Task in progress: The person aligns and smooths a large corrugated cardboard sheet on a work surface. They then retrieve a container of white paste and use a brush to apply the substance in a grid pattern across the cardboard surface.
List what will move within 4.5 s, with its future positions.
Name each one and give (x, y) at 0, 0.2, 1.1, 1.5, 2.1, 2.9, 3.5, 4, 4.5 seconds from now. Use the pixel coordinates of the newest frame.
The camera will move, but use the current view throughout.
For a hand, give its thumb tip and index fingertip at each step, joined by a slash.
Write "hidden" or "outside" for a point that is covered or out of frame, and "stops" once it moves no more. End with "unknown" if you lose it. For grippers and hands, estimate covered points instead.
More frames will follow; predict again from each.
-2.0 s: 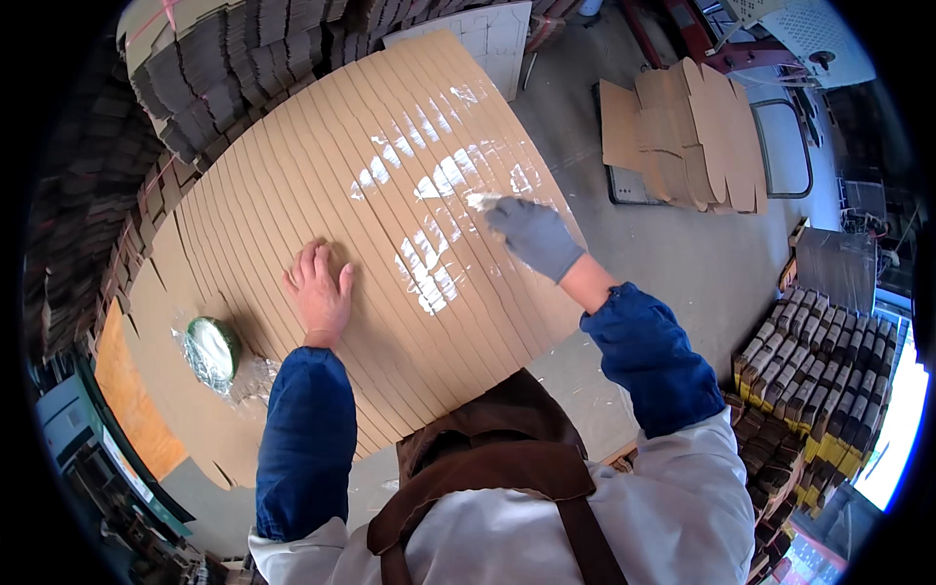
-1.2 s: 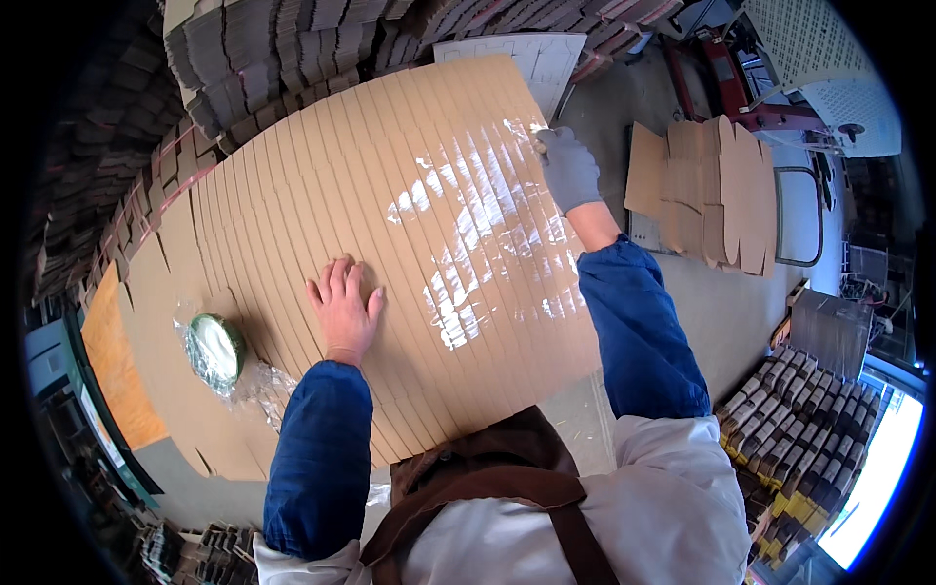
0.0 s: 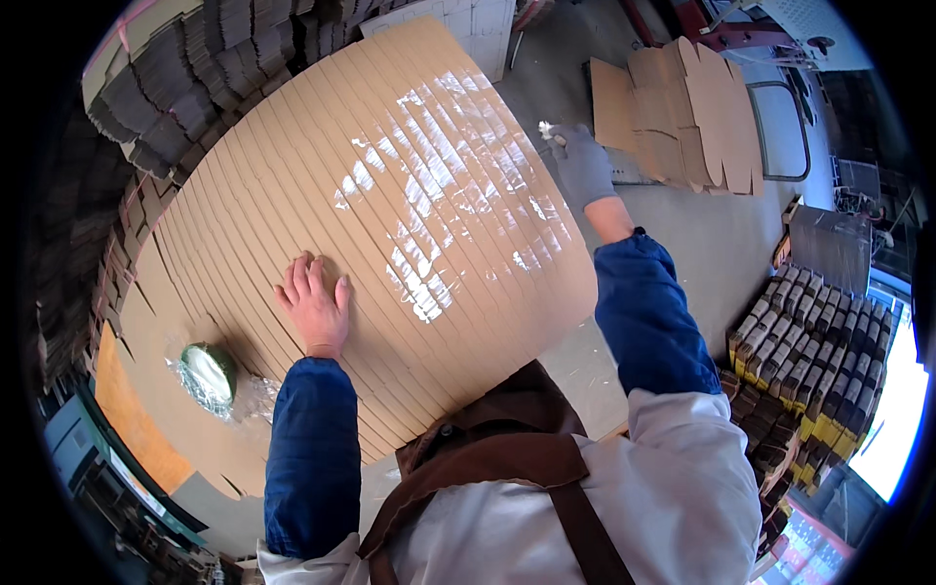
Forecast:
wooden-handled paste brush: (553, 136) (510, 158) (533, 207) (587, 215) (584, 248) (513, 226) (412, 296) (411, 208) (415, 162)
right hand: (551, 144)/(550, 130) (523, 162)/(522, 149) (550, 214)/(549, 203) (582, 235)/(580, 225) (591, 268)/(584, 255) (512, 262)/(502, 249) (446, 300)/(438, 293) (440, 225)/(425, 213) (429, 173)/(425, 164)

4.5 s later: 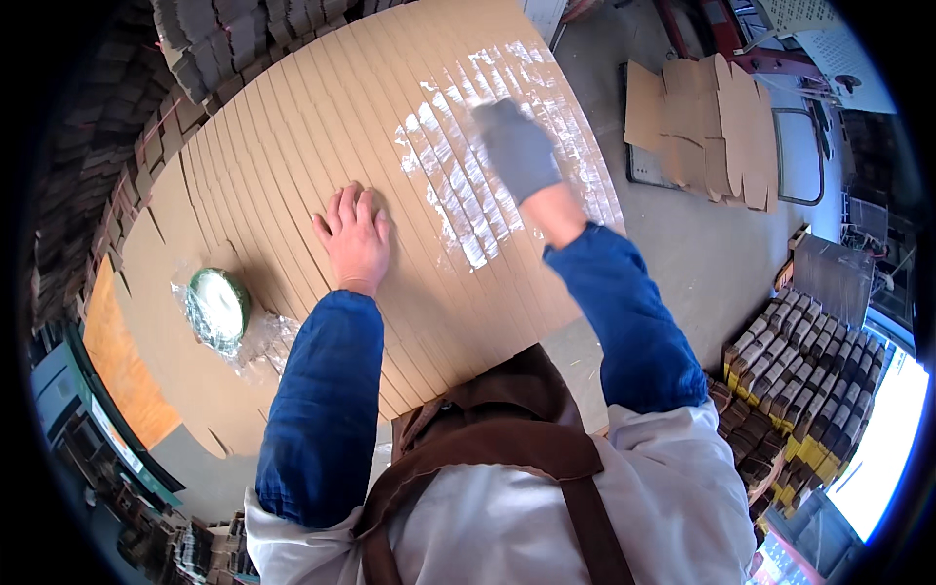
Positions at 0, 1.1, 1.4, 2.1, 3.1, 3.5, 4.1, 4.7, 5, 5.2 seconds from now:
wooden-handled paste brush: (481, 113) (494, 286) (521, 269) (593, 233) (561, 208) (524, 228) (543, 151) (602, 141) (600, 162) (611, 143)
right hand: (494, 124)/(491, 117) (510, 296)/(508, 282) (531, 299)/(520, 285) (589, 260)/(580, 245) (562, 242)/(547, 223) (524, 226)/(521, 224) (557, 161)/(553, 155) (605, 145)/(606, 135) (606, 186)/(599, 170) (615, 167)/(608, 152)

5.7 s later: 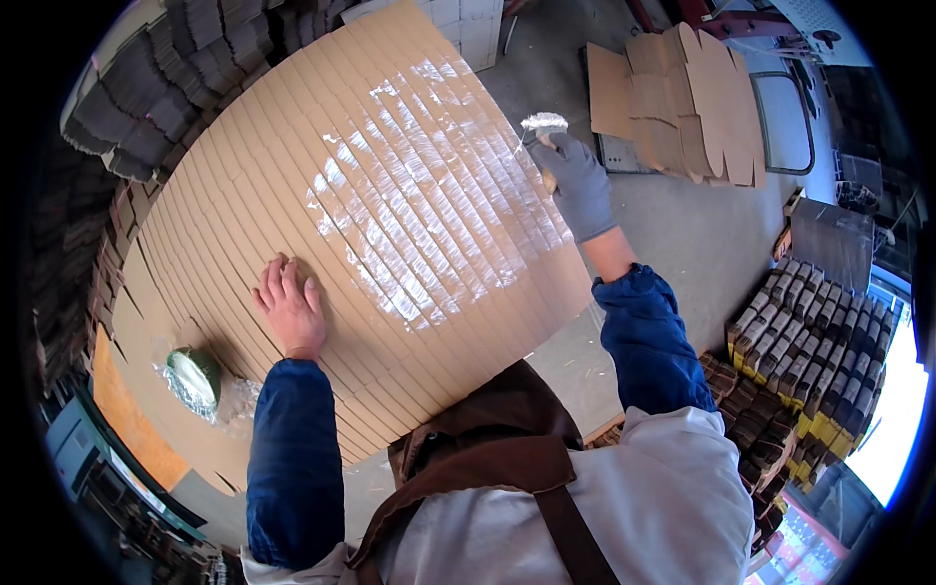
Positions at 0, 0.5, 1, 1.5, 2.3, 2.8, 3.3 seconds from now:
wooden-handled paste brush: (546, 139) (533, 142) (629, 209) (641, 360) (538, 366) (546, 352) (545, 346)
white and yellow paper strip: hidden hidden hidden (516, 268) (516, 268) (519, 272) (556, 330)
left hand: (309, 281)/(293, 261) (303, 277)/(287, 257) (302, 268)/(288, 247) (330, 286)/(318, 269) (493, 253)/(488, 248) (500, 270)/(495, 267) (528, 336)/(527, 334)
right hand: (552, 168)/(540, 151) (535, 169)/(523, 151) (660, 234)/(651, 218) (654, 372)/(648, 361) (549, 375)/(542, 371) (543, 361)/(547, 355) (537, 355)/(545, 348)

